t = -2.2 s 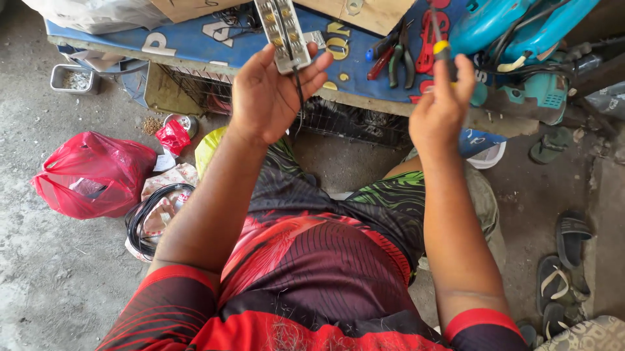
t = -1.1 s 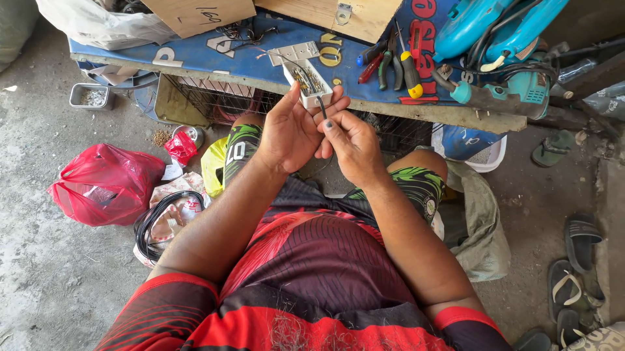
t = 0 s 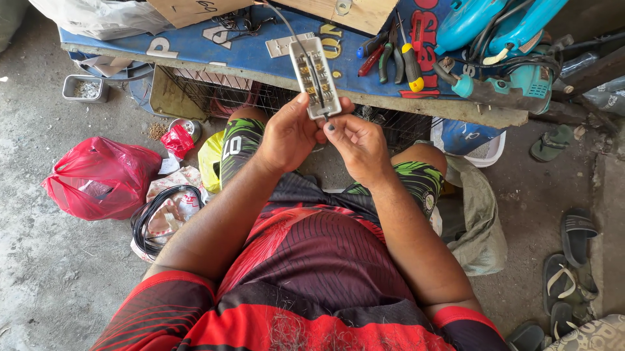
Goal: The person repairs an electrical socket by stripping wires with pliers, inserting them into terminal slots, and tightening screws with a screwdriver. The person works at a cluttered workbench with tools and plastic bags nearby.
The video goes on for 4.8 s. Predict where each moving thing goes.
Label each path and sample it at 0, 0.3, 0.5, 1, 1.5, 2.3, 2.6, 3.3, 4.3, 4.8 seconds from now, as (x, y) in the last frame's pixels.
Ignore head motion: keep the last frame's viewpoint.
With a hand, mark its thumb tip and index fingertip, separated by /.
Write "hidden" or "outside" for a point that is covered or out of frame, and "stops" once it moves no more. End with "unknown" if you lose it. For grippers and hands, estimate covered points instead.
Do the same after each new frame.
white electrical socket box: (314, 78) (320, 94) (326, 111) (351, 134) (351, 137) (348, 136) (322, 112) (319, 123) (296, 98) (282, 73)
black electrical cable: (320, 98) (323, 105) (328, 120) (350, 150) (349, 158) (331, 180) (323, 162) (320, 135) (310, 159) (301, 146)
left hand: (301, 93)/(340, 97) (306, 113)/(338, 112) (312, 131)/(341, 125) (334, 160)/(356, 142) (328, 150)/(353, 154) (324, 151)/(351, 148) (306, 133)/(329, 120) (323, 148)/(322, 127) (290, 109)/(306, 110) (274, 84)/(295, 84)
right hand: (331, 127)/(323, 128) (332, 141)/(326, 142) (330, 157)/(326, 155) (361, 156)/(365, 147) (359, 155)/(364, 150) (375, 143)/(379, 140) (331, 171)/(328, 165) (321, 177)/(319, 177) (313, 190)/(317, 195) (311, 195)/(315, 198)

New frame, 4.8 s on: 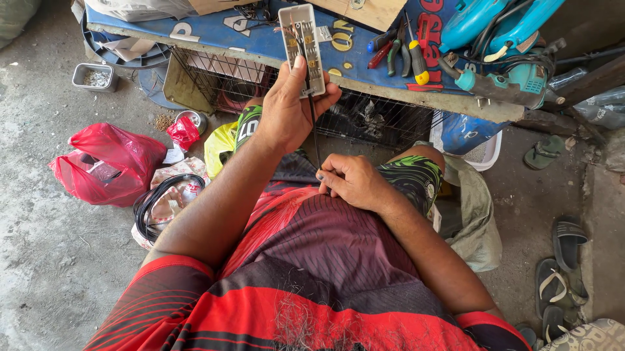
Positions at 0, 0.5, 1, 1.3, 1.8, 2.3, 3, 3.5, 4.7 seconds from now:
white electrical socket box: (302, 51) (305, 41) (329, 66) (337, 75) (341, 84) (346, 92) (350, 102) (347, 111) (354, 113)
black electrical cable: (313, 123) (313, 117) (315, 133) (318, 142) (322, 143) (327, 148) (331, 153) (331, 158) (335, 156)
left hand: (294, 60)/(312, 63) (298, 51)/(314, 58) (323, 81)/(326, 74) (331, 94)/(334, 78) (338, 113)/(336, 89) (347, 116)/(344, 101) (337, 132)/(346, 109) (342, 133)/(347, 114) (335, 134)/(356, 116)
right hand: (320, 173)/(323, 178) (317, 178)/(322, 181) (351, 121)/(354, 111) (341, 84)/(343, 79) (340, 97)/(346, 96) (349, 92)/(356, 96) (358, 88)/(364, 91) (359, 99)/(364, 99) (368, 110)/(374, 100)

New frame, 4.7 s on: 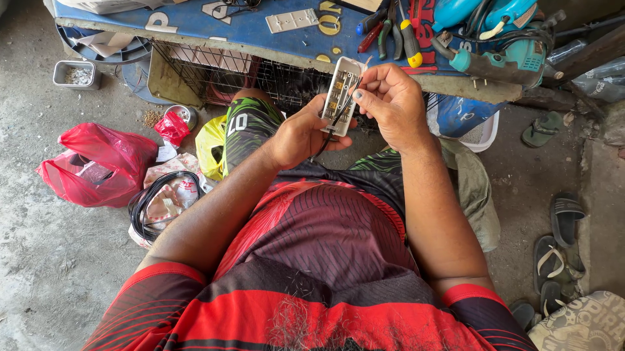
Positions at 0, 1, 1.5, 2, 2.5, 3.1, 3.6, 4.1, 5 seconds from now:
white electrical socket box: (343, 96) (312, 63) (312, 65) (315, 69) (315, 75) (315, 81) (308, 77) (299, 71) (314, 81)
black electrical cable: (325, 142) (315, 94) (316, 95) (323, 98) (321, 103) (317, 103) (312, 103) (309, 136) (309, 133)
left hand: (324, 119)/(345, 99) (320, 105)/(314, 64) (318, 104)/(320, 74) (327, 107)/(320, 70) (327, 113)/(325, 80) (327, 114)/(325, 85) (327, 110)/(310, 78) (319, 107)/(304, 76) (307, 89)/(320, 85)
right hand: (356, 92)/(362, 80) (315, 127)/(313, 132) (317, 132)/(316, 135) (325, 127)/(323, 129) (325, 129)/(323, 132) (320, 136)/(321, 139) (317, 138)/(318, 143) (312, 158)/(314, 162) (346, 112)/(348, 112)

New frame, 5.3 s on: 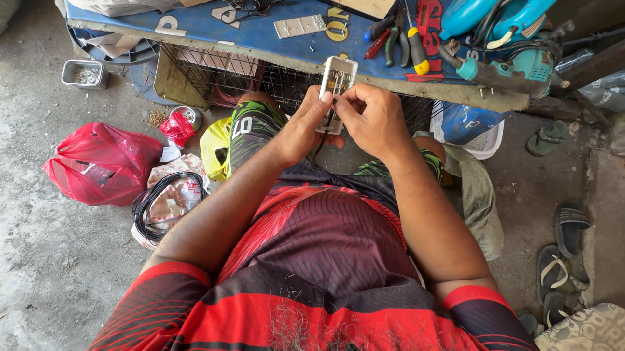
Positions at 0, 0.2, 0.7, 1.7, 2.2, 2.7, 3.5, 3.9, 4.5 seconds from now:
white electrical socket box: (335, 92) (334, 93) (335, 99) (345, 96) (343, 98) (349, 94) (342, 94) (334, 92) (349, 91)
black electrical cable: (321, 144) (317, 144) (319, 148) (331, 154) (328, 149) (339, 145) (346, 146) (356, 148) (353, 145)
left hand: (324, 95)/(336, 99) (322, 92)/(336, 98) (325, 104)/(339, 93) (336, 107)/(340, 81) (329, 111)/(323, 91) (334, 114)/(323, 124) (340, 117)/(338, 109) stops
right hand: (335, 101)/(341, 104) (335, 101)/(340, 103) (338, 118)/(338, 111) (349, 114)/(355, 115) (348, 115)/(353, 114) (359, 104)/(363, 105) (353, 114)/(356, 95) (350, 117)/(348, 87) (355, 107)/(352, 107)

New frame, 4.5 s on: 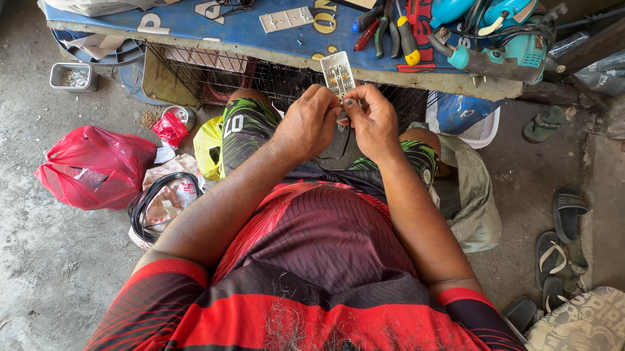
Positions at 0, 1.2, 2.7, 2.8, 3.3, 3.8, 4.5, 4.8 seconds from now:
white electrical socket box: (340, 84) (322, 95) (306, 99) (306, 99) (309, 100) (322, 106) (325, 110) (325, 110)
black electrical cable: (347, 139) (344, 146) (342, 147) (337, 144) (331, 150) (326, 155) (318, 158) (318, 158)
left hand: (334, 111)/(332, 106) (326, 112)/(334, 107) (321, 125)/(326, 110) (318, 123)/(324, 109) (318, 129)/(321, 106) (322, 136)/(327, 113) (328, 138)/(328, 122) (327, 138)/(330, 123)
right hand: (347, 101)/(344, 100) (340, 111)/(339, 101) (336, 113)/(335, 108) (336, 117)/(336, 110) (332, 120)/(336, 113) (335, 125)/(335, 119) (331, 120)/(332, 117) (331, 118)/(332, 114)

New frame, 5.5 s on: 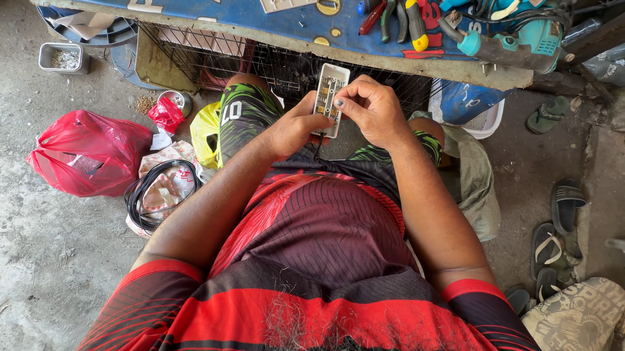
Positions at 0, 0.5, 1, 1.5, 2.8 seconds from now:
white electrical socket box: (329, 99) (324, 92) (317, 76) (325, 2) outside
black electrical cable: (318, 149) (318, 145) (316, 133) (317, 74) (320, 68)
yellow and black screwdriver: (414, 19) (414, 19) (416, 8) (438, 4) (376, 41)
left hand: (329, 119)/(335, 102) (327, 113)/(329, 100) (327, 96)/(322, 80) (336, 24)/(323, 9) (340, 17)/outside
right hand: (336, 102)/(338, 103) (362, 107)/(356, 104) (408, 45)/(411, 18) (443, 49)/(462, 21) (385, 62)/(392, 63)

